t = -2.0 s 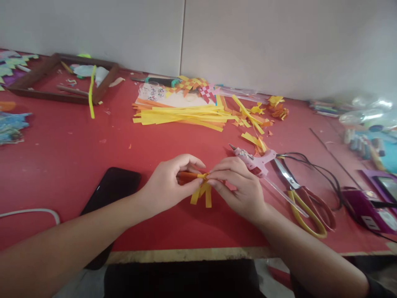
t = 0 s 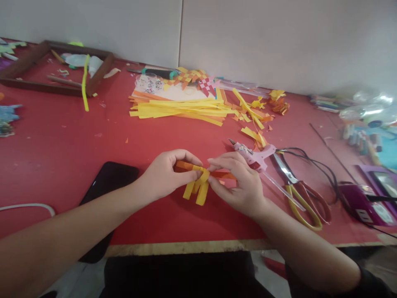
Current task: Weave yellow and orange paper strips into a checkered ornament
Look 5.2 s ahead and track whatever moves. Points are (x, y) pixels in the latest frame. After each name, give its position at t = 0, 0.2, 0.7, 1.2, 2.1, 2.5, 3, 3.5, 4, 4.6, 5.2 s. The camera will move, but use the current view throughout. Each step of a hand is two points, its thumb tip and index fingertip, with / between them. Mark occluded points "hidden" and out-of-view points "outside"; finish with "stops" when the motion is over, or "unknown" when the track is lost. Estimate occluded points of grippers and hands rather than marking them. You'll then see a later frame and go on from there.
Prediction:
woven yellow and orange paper strip piece: (201, 177) (203, 181) (202, 182) (204, 188) (201, 187) (202, 194) (204, 202) (205, 202) (204, 196) (204, 193) (203, 188)
left hand: (203, 172)/(199, 167) (206, 176)/(200, 166) (204, 179)/(201, 167) (208, 186)/(204, 171) (201, 185)/(198, 171) (202, 193)/(199, 177) (206, 200)/(204, 182) (206, 201)/(204, 183) (208, 189)/(203, 176) (208, 186)/(204, 175) (205, 185)/(200, 174)
right hand: (211, 174)/(207, 165) (210, 174)/(204, 172) (207, 175)/(206, 177) (207, 176)/(208, 183) (206, 181)/(204, 184) (207, 186)/(206, 191) (208, 192)/(209, 196) (209, 188)/(211, 194) (209, 182)/(207, 185) (207, 184)/(208, 185) (204, 185)/(206, 184)

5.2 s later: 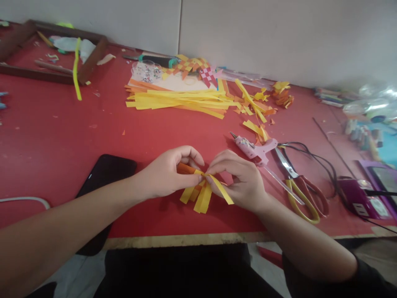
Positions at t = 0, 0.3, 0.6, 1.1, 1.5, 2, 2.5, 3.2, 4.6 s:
woven yellow and orange paper strip piece: (203, 182) (203, 183) (203, 183) (203, 189) (203, 190) (202, 191) (204, 194) (204, 172) (203, 181)
left hand: (206, 179)/(200, 168) (206, 179)/(199, 169) (205, 180)/(197, 169) (201, 185)/(195, 174) (202, 187)/(195, 174) (200, 188)/(195, 176) (204, 190)/(197, 177) (204, 165)/(196, 159) (205, 176)/(200, 165)
right hand: (204, 179)/(206, 178) (207, 177)/(207, 178) (206, 177)/(206, 178) (204, 183)/(204, 186) (206, 181)/(205, 185) (206, 182)/(204, 188) (207, 181)/(208, 187) (209, 171)/(211, 174) (209, 171)/(209, 177)

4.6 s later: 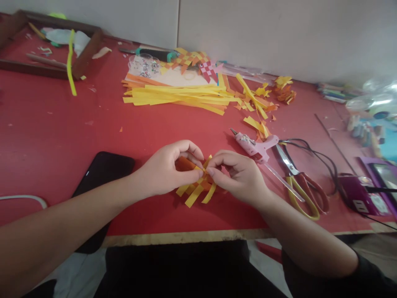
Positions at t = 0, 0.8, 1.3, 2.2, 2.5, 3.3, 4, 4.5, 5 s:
woven yellow and orange paper strip piece: (202, 178) (204, 168) (207, 174) (215, 172) (212, 164) (200, 164) stops
left hand: (204, 173)/(199, 162) (204, 166)/(196, 157) (202, 169)/(197, 165) (207, 174)/(210, 188) (204, 170)/(202, 185) (204, 158)/(197, 155) (202, 156)/(192, 149) stops
right hand: (208, 168)/(208, 175) (208, 161)/(207, 166) (208, 170)/(210, 170) (219, 181)/(218, 190) (219, 172)/(222, 165) (217, 151)/(222, 135) (223, 161)/(210, 149) (219, 168)/(211, 161) (213, 170)/(205, 170)

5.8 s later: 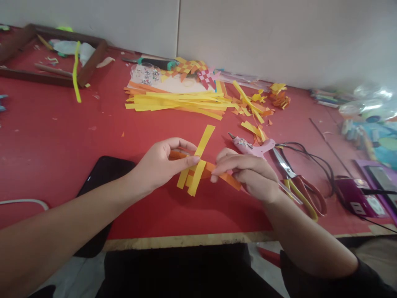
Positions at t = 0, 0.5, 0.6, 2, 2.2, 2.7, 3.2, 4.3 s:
woven yellow and orange paper strip piece: (198, 166) (199, 166) (200, 166) (204, 168) (206, 168) (205, 169) (207, 170) (203, 165)
left hand: (200, 161)/(194, 153) (199, 157)/(198, 154) (198, 155)/(199, 152) (203, 159)/(208, 157) (201, 163)/(209, 157) (203, 169)/(208, 160) (207, 175)/(209, 161) (204, 166)/(200, 154)
right hand: (231, 173)/(212, 175) (208, 176)/(208, 176) (210, 167)/(213, 170) (211, 166)/(213, 172) (213, 166)/(214, 172) (213, 167)/(215, 173) (209, 165)/(218, 172) (213, 161)/(212, 166)

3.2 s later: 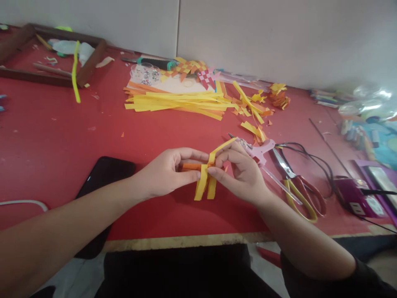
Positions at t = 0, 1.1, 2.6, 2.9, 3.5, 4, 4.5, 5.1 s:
left hand: (206, 175)/(209, 162) (204, 167)/(200, 155) (206, 161)/(203, 154) (206, 159)/(205, 155) (208, 169)/(202, 157) (206, 172)/(199, 157) (204, 173)/(200, 157) (206, 173)/(202, 163)
right hand: (208, 166)/(218, 173) (212, 161)/(211, 167) (213, 162)/(213, 165) (213, 163)/(214, 165) (212, 165)/(213, 168) (209, 167)/(209, 171) (205, 173)/(207, 178) (209, 169)/(211, 173)

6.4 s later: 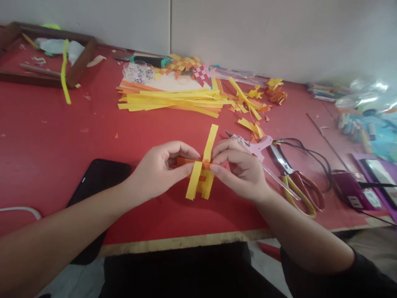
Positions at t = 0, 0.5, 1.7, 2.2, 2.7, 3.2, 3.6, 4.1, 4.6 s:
woven yellow and orange paper strip piece: (202, 168) (204, 168) (203, 181) (196, 177) (197, 174) (198, 177) stops
pink hot glue gun: (250, 146) (250, 146) (250, 146) (249, 149) (266, 166) (249, 178) stops
left hand: (204, 164)/(197, 160) (203, 165)/(197, 160) (206, 178)/(201, 163) (199, 168)/(191, 154) (201, 166)/(189, 154) (202, 169)/(191, 154) stops
right hand: (210, 166)/(213, 170) (213, 162)/(214, 167) (205, 170)/(208, 172) (265, 149)/(245, 143) (243, 166)/(245, 163) (236, 174)/(233, 173) (239, 173)/(233, 171) (240, 175)/(232, 172) (238, 174)/(230, 173)

